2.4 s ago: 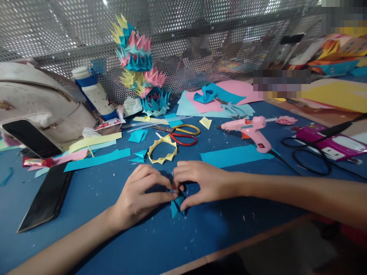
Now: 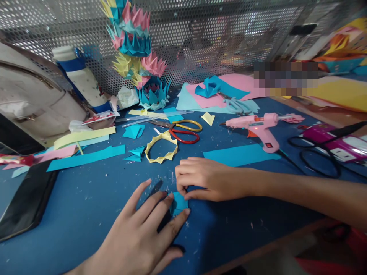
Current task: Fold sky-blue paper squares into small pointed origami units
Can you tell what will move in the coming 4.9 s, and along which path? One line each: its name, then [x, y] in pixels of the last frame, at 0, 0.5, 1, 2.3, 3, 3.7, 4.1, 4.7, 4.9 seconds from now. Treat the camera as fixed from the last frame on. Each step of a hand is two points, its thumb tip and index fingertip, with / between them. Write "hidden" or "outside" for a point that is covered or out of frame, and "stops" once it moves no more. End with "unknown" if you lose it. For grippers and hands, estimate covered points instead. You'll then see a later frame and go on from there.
left hand: [189, 246]/[190, 211] [186, 247]/[189, 210] [186, 245]/[189, 210] [183, 244]/[188, 211] [172, 197]/[170, 199] [171, 202]/[178, 209] [172, 212]/[174, 212] [166, 235]/[174, 213] [159, 202]/[163, 204]
right hand: [182, 202]/[186, 197] [182, 200]/[185, 196] [188, 194]/[188, 200] [188, 203]/[183, 198] [177, 198]/[180, 193] [184, 201]/[180, 203] [185, 209]/[183, 204] [190, 205]/[194, 199] [188, 206]/[195, 198]

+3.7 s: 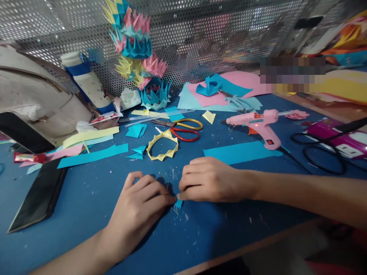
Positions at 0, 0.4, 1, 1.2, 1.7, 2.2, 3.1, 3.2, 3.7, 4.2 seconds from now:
sky-blue folded paper square: [179, 202] [179, 201] [178, 199] [177, 200] [174, 201] [176, 197] stops
left hand: [171, 196]/[178, 203] [172, 205]/[175, 206] [166, 225]/[174, 207] [159, 195]/[163, 198] [168, 196]/[171, 196] [173, 194]/[172, 195] [170, 193]/[167, 203] [170, 193]/[167, 203] [170, 198]/[174, 195] [175, 191]/[171, 192]
right hand: [184, 196]/[180, 197] [184, 203]/[183, 199] [189, 199]/[194, 194] [187, 200]/[195, 193] [179, 204]/[180, 197] [178, 189]/[179, 191] [179, 194]/[179, 188] [179, 195]/[180, 190] [176, 189]/[180, 188] [178, 189]/[179, 189]

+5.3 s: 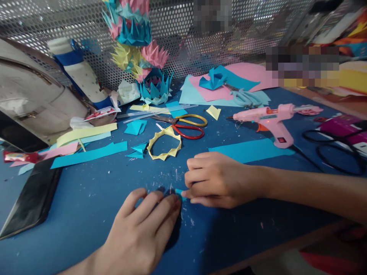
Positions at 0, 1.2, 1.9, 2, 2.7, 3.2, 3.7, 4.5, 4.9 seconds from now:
sky-blue folded paper square: [181, 195] [178, 194] [180, 194] [181, 195] [183, 197] [189, 204] [186, 212] [186, 203] [180, 194]
right hand: [190, 200]/[190, 197] [182, 199]/[191, 202] [192, 198]/[191, 196] [192, 199]/[192, 197] [184, 202]/[185, 189] [181, 203]/[186, 195] [187, 228]/[176, 203] [189, 203]/[193, 198] [183, 197]/[185, 194]

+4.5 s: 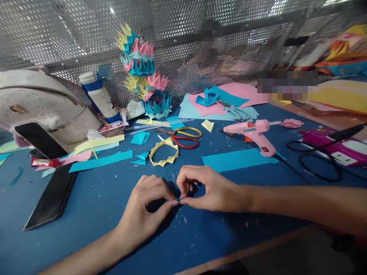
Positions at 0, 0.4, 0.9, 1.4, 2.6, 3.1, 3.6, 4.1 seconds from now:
sky-blue folded paper square: [179, 200] [174, 193] [174, 191] [173, 192] [172, 186] [174, 188] [173, 192] [174, 192]
left hand: [179, 197]/[175, 206] [171, 190]/[167, 202] [172, 191]/[167, 201] [171, 186]/[176, 199] [170, 186]/[166, 194] [167, 187]/[170, 187] [167, 182]/[169, 186] [165, 186]/[169, 188]
right hand: [182, 200]/[184, 194] [177, 196]/[179, 193] [178, 190]/[181, 191] [178, 190]/[178, 190] [175, 192]/[176, 181] [176, 196]/[170, 181] [176, 198]/[170, 180] [177, 200]/[168, 180]

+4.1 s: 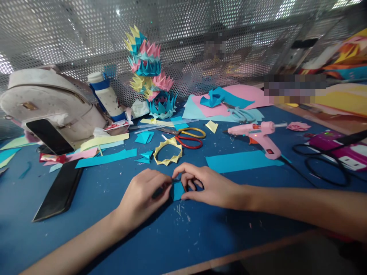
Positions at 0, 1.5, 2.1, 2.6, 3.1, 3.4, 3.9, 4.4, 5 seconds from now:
sky-blue folded paper square: [178, 190] [176, 185] [180, 184] [180, 184] [175, 193] [173, 197] [177, 202] [176, 191] [179, 191]
left hand: [169, 184]/[173, 187] [167, 177]/[172, 180] [172, 187]/[175, 193] [169, 188]/[173, 193] [162, 186]/[167, 199] [163, 187]/[164, 202] [181, 201]/[169, 205] [178, 187]/[168, 184] [174, 188]/[172, 185]
right hand: [181, 198]/[172, 179] [181, 181]/[178, 173] [184, 174]/[179, 168] [186, 179]/[176, 172] [184, 187]/[179, 188] [183, 201]/[180, 189] [184, 200]/[186, 200] [181, 192]/[184, 183] [179, 188]/[182, 188]

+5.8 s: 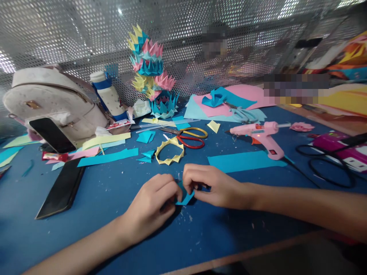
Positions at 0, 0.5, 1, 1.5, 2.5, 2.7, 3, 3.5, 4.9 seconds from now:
sky-blue folded paper square: [185, 196] [179, 191] [180, 199] [181, 191] [178, 193] [177, 189] [178, 188] [178, 189] [176, 190]
left hand: [169, 197]/[178, 203] [165, 193]/[174, 203] [167, 195]/[173, 202] [182, 202]/[182, 202] [167, 207]/[174, 205] [167, 206]/[173, 204] [166, 206]/[174, 203] [171, 214]/[180, 205] [170, 218]/[184, 206]
right hand: [194, 189]/[190, 196] [184, 200]/[186, 198] [183, 199]/[185, 198] [190, 187]/[195, 191] [191, 195]/[192, 198] [191, 187]/[190, 191] [190, 183]/[188, 189] [180, 188]/[183, 189] [176, 183]/[182, 185]

